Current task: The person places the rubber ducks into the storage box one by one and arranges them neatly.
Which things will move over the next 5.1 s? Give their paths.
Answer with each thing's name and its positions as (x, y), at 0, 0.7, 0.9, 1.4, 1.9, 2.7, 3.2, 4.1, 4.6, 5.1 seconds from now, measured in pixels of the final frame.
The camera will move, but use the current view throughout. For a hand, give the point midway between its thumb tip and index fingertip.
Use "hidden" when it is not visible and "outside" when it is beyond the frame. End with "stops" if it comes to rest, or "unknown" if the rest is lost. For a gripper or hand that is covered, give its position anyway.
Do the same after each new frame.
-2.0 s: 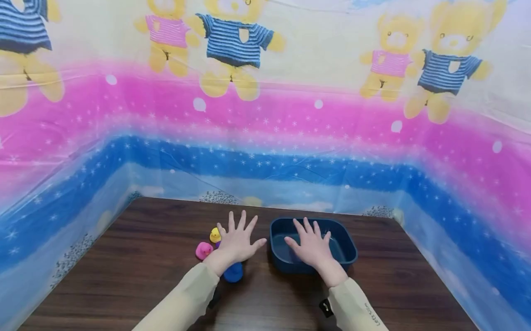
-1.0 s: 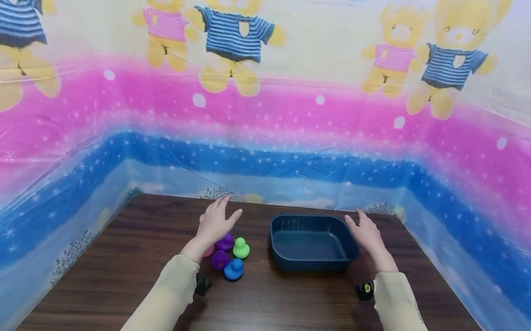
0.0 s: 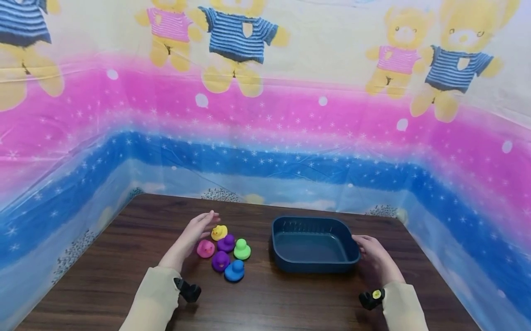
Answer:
dark blue storage box: (316, 245) (311, 245) (308, 246) (304, 248) (300, 249) stops
pink rubber duck: (206, 248) (206, 248) (206, 248) (206, 248) (208, 248) (208, 247) (206, 239) (238, 217) (284, 219) (314, 231)
left hand: (214, 211) (202, 216) (203, 221) (206, 230) (209, 238) (209, 242) (206, 235) (237, 215) (281, 215) (310, 229)
right hand: (344, 233) (339, 238) (336, 240) (334, 242) (330, 242) stops

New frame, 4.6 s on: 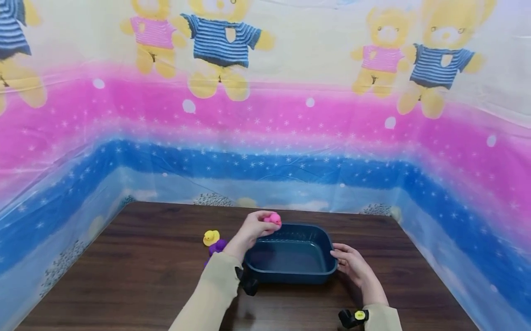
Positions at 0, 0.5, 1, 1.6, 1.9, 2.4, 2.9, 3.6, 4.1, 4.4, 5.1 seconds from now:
pink rubber duck: (274, 221) (304, 233) (312, 243) (312, 249) stops
left hand: (272, 218) (302, 230) (309, 239) (309, 247) (305, 247) (292, 238) (264, 225) (220, 220) (210, 228) (210, 231) (209, 233)

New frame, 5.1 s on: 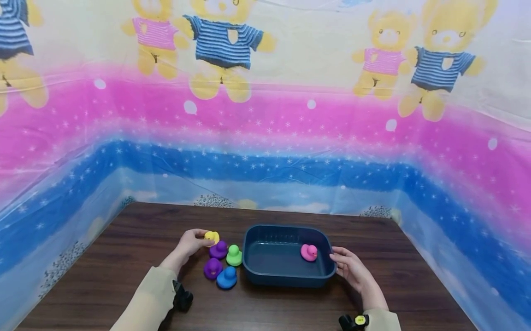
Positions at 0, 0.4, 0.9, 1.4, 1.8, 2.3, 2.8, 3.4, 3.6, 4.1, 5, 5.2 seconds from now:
yellow rubber duck: (212, 238) (207, 237) (203, 236) (206, 231) (219, 225) (244, 222) (275, 230) (291, 243) (293, 245) stops
left hand: (209, 234) (206, 233) (201, 232) (205, 227) (217, 221) (242, 217) (272, 225) (288, 237) (291, 241) (290, 244) (286, 242) (285, 241)

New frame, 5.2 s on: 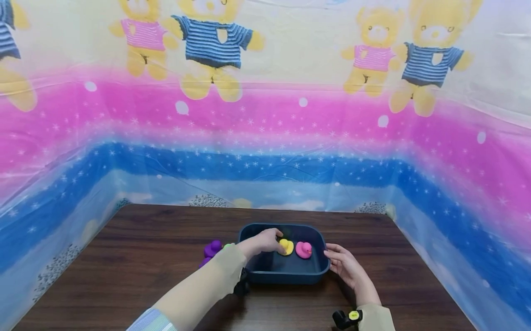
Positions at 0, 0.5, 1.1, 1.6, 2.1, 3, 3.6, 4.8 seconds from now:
purple rubber duck: (213, 248) (213, 248) (213, 248) (213, 248) (214, 249) (213, 248) (208, 246) (205, 230)
left hand: (279, 239) (260, 226) (225, 222) (211, 233) (212, 238) (214, 244) (209, 241) (208, 225)

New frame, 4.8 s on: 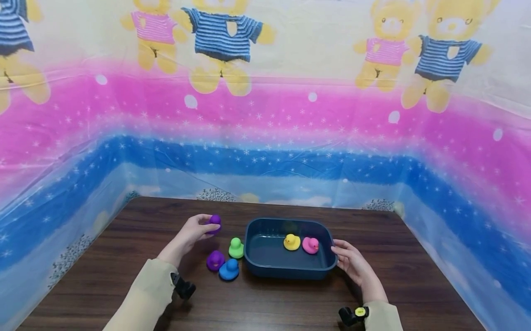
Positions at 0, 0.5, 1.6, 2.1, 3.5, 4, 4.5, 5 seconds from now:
purple rubber duck: (213, 224) (239, 213) (274, 230) (276, 237) stops
left hand: (216, 220) (239, 209) (273, 227) (274, 233) (270, 224) (240, 212) (222, 226) (217, 241)

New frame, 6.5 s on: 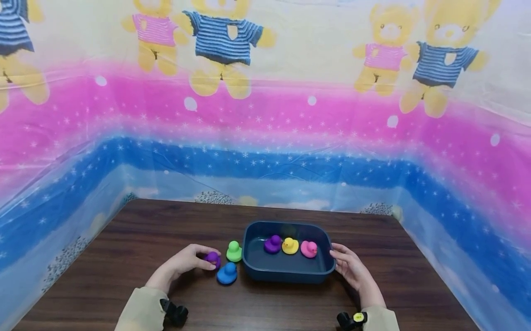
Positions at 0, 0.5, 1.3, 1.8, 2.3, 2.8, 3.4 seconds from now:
purple rubber duck: (212, 260) (205, 247) (207, 241) (223, 222) (260, 221) (292, 235) (308, 251)
left hand: (217, 256) (209, 243) (209, 236) (225, 218) (260, 217) (291, 231) (307, 248)

